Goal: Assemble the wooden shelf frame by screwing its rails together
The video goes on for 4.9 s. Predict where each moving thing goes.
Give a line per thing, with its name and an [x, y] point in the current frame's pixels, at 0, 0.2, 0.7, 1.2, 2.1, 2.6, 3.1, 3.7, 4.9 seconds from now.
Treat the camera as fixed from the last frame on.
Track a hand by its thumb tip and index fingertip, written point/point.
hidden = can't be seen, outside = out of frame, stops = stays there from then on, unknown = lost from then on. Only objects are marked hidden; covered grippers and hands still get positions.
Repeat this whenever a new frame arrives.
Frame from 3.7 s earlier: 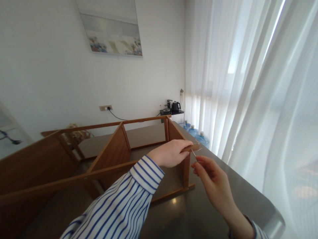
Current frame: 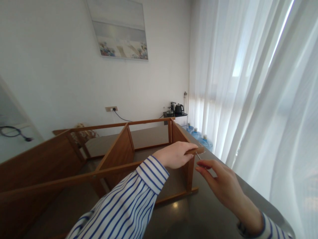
silver hex key: [199, 158] [200, 158] [201, 158] [200, 158] [199, 157] [200, 158] [199, 157] [199, 157] [204, 167]
right hand: [200, 170]/[200, 166] [203, 165]/[202, 166] [207, 164]/[206, 161] [211, 173]/[204, 167] [205, 168]/[200, 163] [204, 166]/[201, 163] [203, 163]/[200, 162] [203, 171]/[199, 164] [210, 176]/[207, 172]

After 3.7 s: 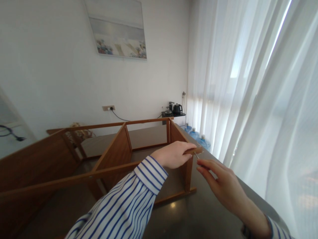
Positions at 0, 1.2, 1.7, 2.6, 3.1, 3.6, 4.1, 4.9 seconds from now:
silver hex key: [198, 157] [203, 167] [199, 207] [194, 213] stops
small metal screw: hidden hidden hidden outside outside outside [164, 233] [197, 188]
left hand: [194, 156]/[199, 153] [193, 156]/[199, 151] [195, 159]/[198, 147] outside outside outside [164, 228]/[165, 233] [165, 206]/[163, 204]
right hand: [202, 171]/[197, 164] [209, 176]/[205, 172] [205, 221]/[199, 221] outside/[195, 227] outside/[198, 228] outside/[200, 229] outside/[168, 235] [200, 191]/[199, 190]

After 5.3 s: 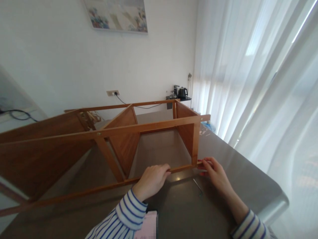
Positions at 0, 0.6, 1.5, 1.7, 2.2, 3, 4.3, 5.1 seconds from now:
wooden shelf frame: [123, 141] [114, 125] [109, 121] [109, 120] [110, 121] [110, 120] [110, 121] [107, 121]
small metal screw: hidden hidden [196, 150] [206, 155] [195, 156] hidden [190, 156] [190, 156]
left hand: [168, 172]/[168, 175] [175, 162]/[173, 159] [178, 159]/[174, 148] [180, 158]/[171, 152] [181, 156]/[169, 157] [183, 156]/[172, 157] [182, 158]/[171, 158] [184, 160]/[169, 153]
right hand: [204, 161]/[203, 162] [207, 153]/[205, 153] [202, 153]/[200, 152] [209, 160]/[205, 156] [201, 165]/[198, 163] [197, 164]/[189, 157] [196, 160]/[189, 147] [191, 158]/[183, 143]

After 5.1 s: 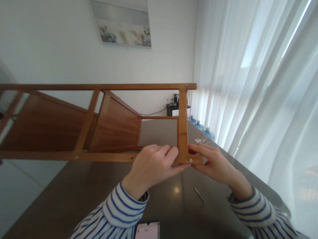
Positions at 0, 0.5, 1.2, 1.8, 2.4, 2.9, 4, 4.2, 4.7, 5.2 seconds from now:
wooden shelf frame: [114, 126] [115, 127] [114, 121] [115, 125] [128, 134] [129, 137] [143, 138] [142, 139] [140, 143] [137, 142]
left hand: [187, 164]/[172, 157] [190, 165]/[176, 156] [173, 144]/[157, 134] [164, 131]/[151, 125] [159, 127]/[153, 120] [159, 124]/[156, 116] [152, 134]/[153, 117] [153, 134]/[153, 116] [155, 134]/[151, 118] [156, 136]/[151, 119]
right hand: [194, 162]/[185, 148] [196, 162]/[188, 147] [178, 148]/[175, 132] [164, 137]/[165, 132] [159, 134]/[165, 134] [161, 134]/[164, 132] [199, 102]/[197, 94] [194, 102]/[189, 99] [195, 104]/[191, 99] [196, 183]/[199, 186]

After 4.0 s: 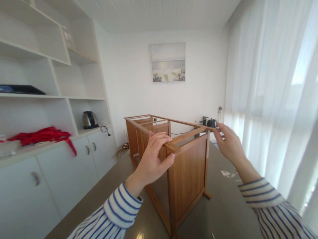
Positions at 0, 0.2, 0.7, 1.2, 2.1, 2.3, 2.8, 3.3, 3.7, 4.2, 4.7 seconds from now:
silver hex key: [213, 236] [213, 236] [213, 236] [213, 236] [203, 207] [200, 171] [167, 136] [166, 136] [165, 137] [162, 137] [160, 139]
right hand: [216, 132]/[215, 124] [212, 131]/[208, 128] [213, 134]/[210, 128] [213, 223]/[217, 229] [212, 213]/[208, 220] [211, 180]/[203, 173] [174, 131]/[169, 133] [174, 129]/[168, 134] [172, 129]/[166, 134] [168, 131]/[161, 138] [163, 132]/[160, 132]

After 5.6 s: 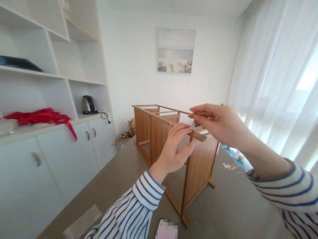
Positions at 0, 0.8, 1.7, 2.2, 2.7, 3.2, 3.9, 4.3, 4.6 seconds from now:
left hand: [192, 144]/[195, 133] [197, 125]/[198, 125] [199, 129]/[200, 133] [198, 130]/[198, 135] [198, 129]/[199, 135] [199, 122]/[197, 128] [199, 127]/[199, 135] [203, 127]/[202, 129] [201, 126]/[200, 132]
right hand: [196, 118]/[189, 112] [196, 118]/[189, 111] [195, 114]/[191, 119] [195, 115]/[187, 113] [200, 115]/[195, 115] [199, 114]/[194, 114] [191, 116]/[191, 120] [198, 110]/[196, 117] [196, 112]/[192, 116]

